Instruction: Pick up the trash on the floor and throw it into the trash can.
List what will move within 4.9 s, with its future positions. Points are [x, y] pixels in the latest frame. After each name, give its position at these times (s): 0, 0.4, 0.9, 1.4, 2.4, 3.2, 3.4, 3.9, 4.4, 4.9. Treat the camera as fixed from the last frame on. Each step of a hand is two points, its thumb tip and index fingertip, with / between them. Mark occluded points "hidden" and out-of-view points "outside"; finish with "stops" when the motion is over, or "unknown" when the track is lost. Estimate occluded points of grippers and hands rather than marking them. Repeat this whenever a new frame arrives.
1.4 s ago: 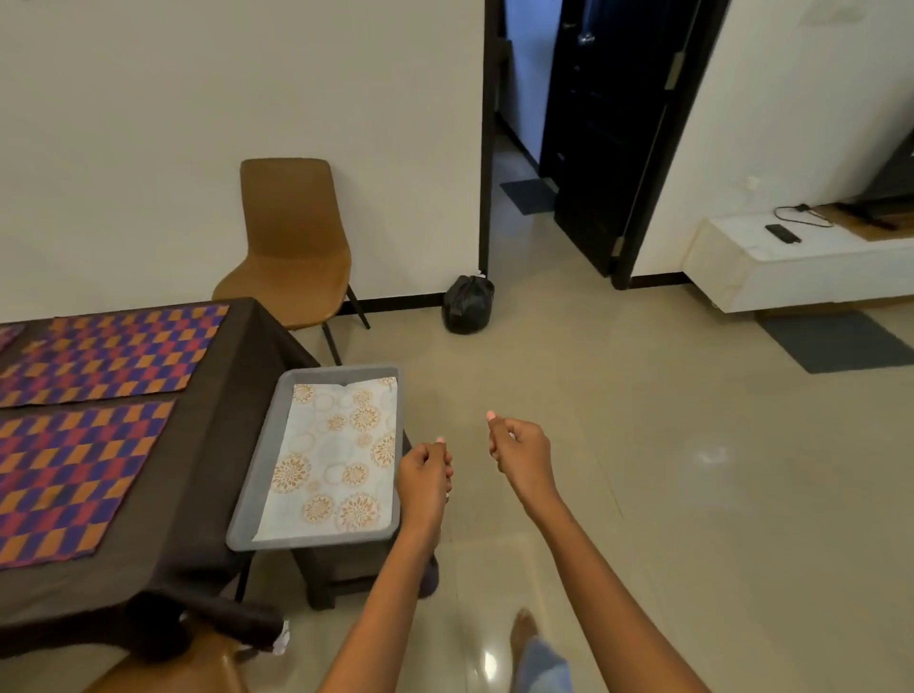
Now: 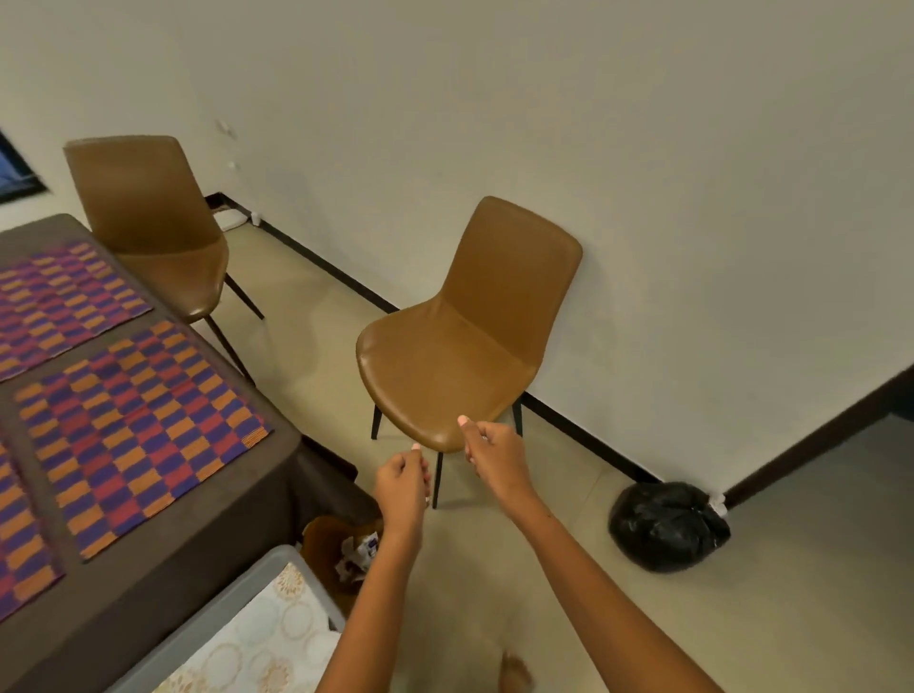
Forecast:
small paper scraps: hidden hidden hidden [379, 432] hidden [349, 531] [368, 546] stops
left hand: [417, 446]/[433, 463] [417, 424]/[436, 434] [374, 412]/[392, 417] [368, 431]/[385, 429] [346, 547]/[352, 537] [338, 540]/[338, 541] [336, 537]/[339, 532] [311, 457]/[314, 450] [259, 428]/[260, 416] outside/[180, 671]
right hand: [463, 415]/[473, 451] [451, 396]/[471, 422] [397, 387]/[421, 402] [379, 391]/[399, 396] [320, 534]/[327, 537] [329, 522]/[328, 530] [334, 524]/[332, 533] [317, 430]/[317, 435] [255, 380]/[250, 394] [186, 589]/[184, 610]

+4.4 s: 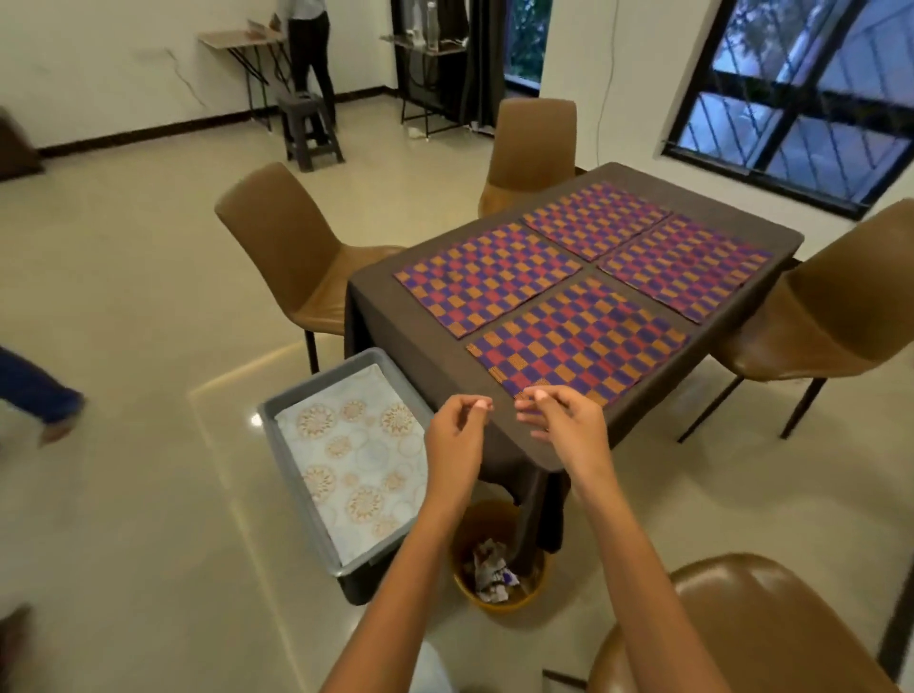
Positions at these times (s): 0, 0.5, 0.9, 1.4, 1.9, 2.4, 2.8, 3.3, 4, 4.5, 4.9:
left hand: [478, 402]/[491, 402] [305, 384]/[312, 383] [154, 345]/[168, 347] [152, 257]/[156, 257] [200, 176]/[205, 176] [251, 130]/[257, 136] [297, 125]/[299, 130] [322, 112]/[320, 112] [398, 120]/[397, 121] [459, 148]/[457, 147] [492, 239]/[490, 237]
right hand: [536, 393]/[523, 392] [371, 382]/[362, 384] [230, 342]/[222, 348] [229, 252]/[221, 254] [234, 182]/[232, 183] [269, 146]/[266, 148] [306, 142]/[305, 143] [326, 128]/[327, 129] [404, 126]/[404, 125] [455, 157]/[455, 154] [489, 258]/[490, 252]

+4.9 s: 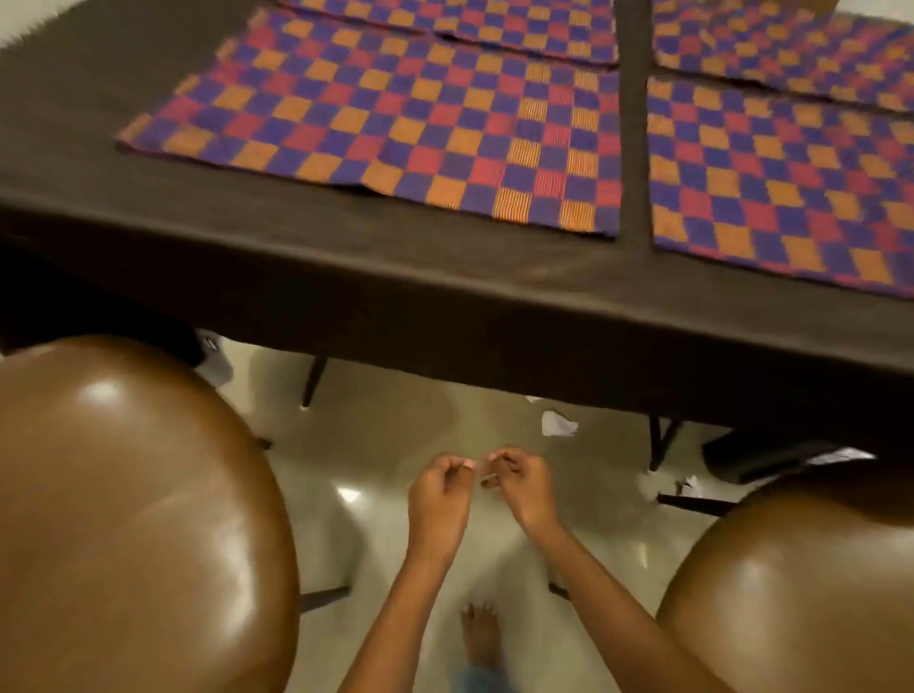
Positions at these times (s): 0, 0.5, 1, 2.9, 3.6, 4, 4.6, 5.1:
white crumpled paper piece: [558, 424] [558, 424] [524, 437] [504, 433] [562, 450] [585, 462] [596, 481] [594, 481]
small white paper ball: [533, 399] [533, 399] [533, 399] [531, 424] [565, 444] [582, 454] [595, 474] [594, 475]
crumpled paper with black print: [688, 486] [688, 486] [688, 486] [688, 486] [688, 486] [688, 486] [688, 486] [697, 520]
left hand: [466, 465]/[480, 467] [497, 424]/[497, 431] [519, 433]/[518, 440] [511, 430]/[515, 424] [570, 434]/[574, 431] [593, 469]/[586, 461] [602, 490]/[598, 482] [602, 491]/[600, 481]
right hand: [493, 462]/[481, 465] [520, 430]/[520, 417] [506, 469]/[523, 457] [526, 436]/[528, 423] [570, 438]/[566, 437] [636, 468]/[631, 467] [665, 520]/[681, 497] [665, 518]/[681, 511]

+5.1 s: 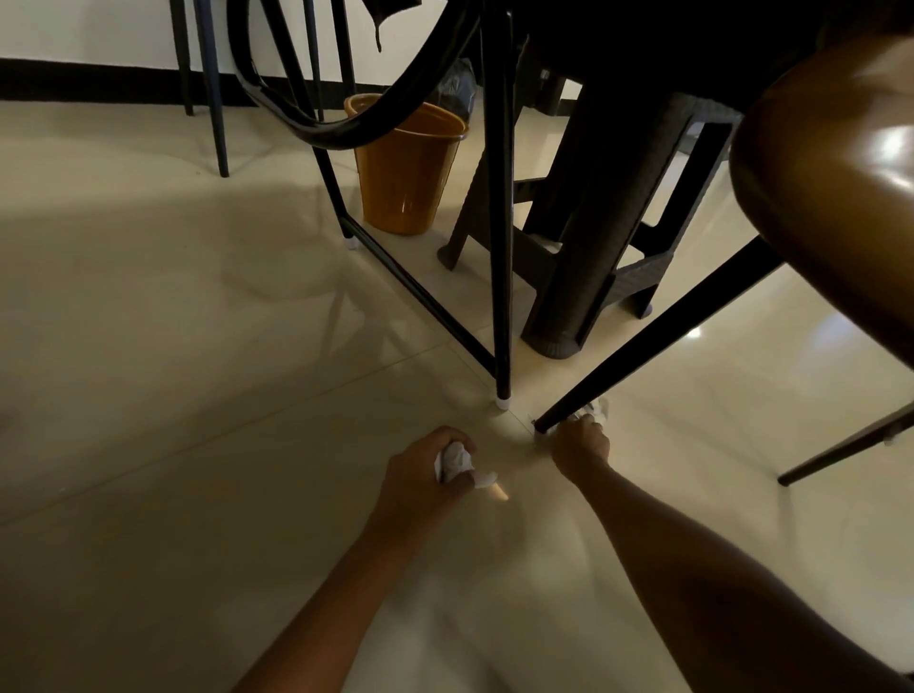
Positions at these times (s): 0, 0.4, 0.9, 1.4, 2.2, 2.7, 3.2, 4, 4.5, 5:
white crumpled paper piece: [464, 469] [431, 454] [379, 442] [308, 431] [324, 422] hidden hidden outside hidden hidden
small white paper ball: [454, 457] [420, 445] [369, 434] [318, 437] hidden hidden hidden hidden hidden hidden
crumpled paper with black print: [590, 413] [502, 471] [411, 502] [364, 514] [387, 437] [299, 468] [189, 508] outside hidden hidden
left hand: [490, 471]/[472, 459] [453, 456]/[436, 440] [403, 446]/[385, 432] [339, 445]/[327, 422] [345, 437]/[351, 430] unknown
right hand: [565, 442]/[570, 419] [453, 491]/[464, 486] [404, 521]/[408, 486] [352, 497]/[356, 519] [333, 413]/[344, 426] unknown

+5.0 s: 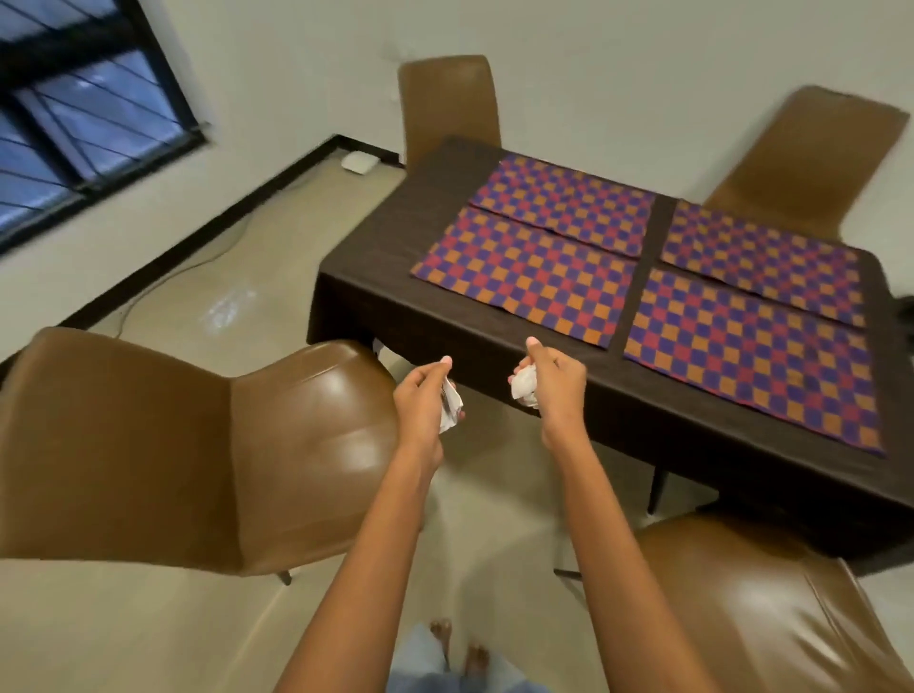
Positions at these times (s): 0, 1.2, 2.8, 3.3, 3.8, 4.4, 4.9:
white crumpled paper piece: [450, 406] outside [298, 124] [368, 214] [401, 307] [413, 310] [377, 271]
crumpled paper with black print: [524, 384] [27, 298] hidden hidden [402, 308] [411, 315] [389, 237]
left hand: [449, 362]/[451, 373] outside [307, 115]/[315, 124] [375, 216]/[368, 216] [406, 301]/[404, 306] [416, 310]/[410, 312] [380, 273]/[373, 273]
right hand: [530, 341]/[519, 367] [33, 249]/[10, 270] [297, 104]/[301, 113] [377, 206]/[372, 209] [444, 305]/[452, 311] unknown

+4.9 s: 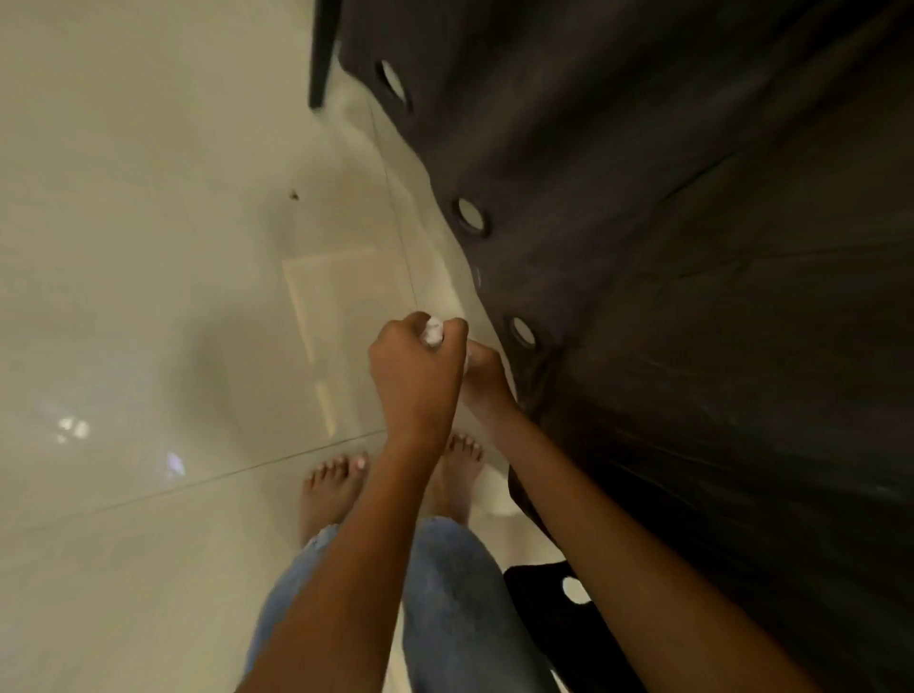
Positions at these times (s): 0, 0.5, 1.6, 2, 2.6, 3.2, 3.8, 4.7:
white crumpled paper piece: [433, 333] hidden hidden hidden hidden hidden hidden outside
crumpled paper with black print: [718, 304] hidden hidden hidden hidden hidden hidden outside

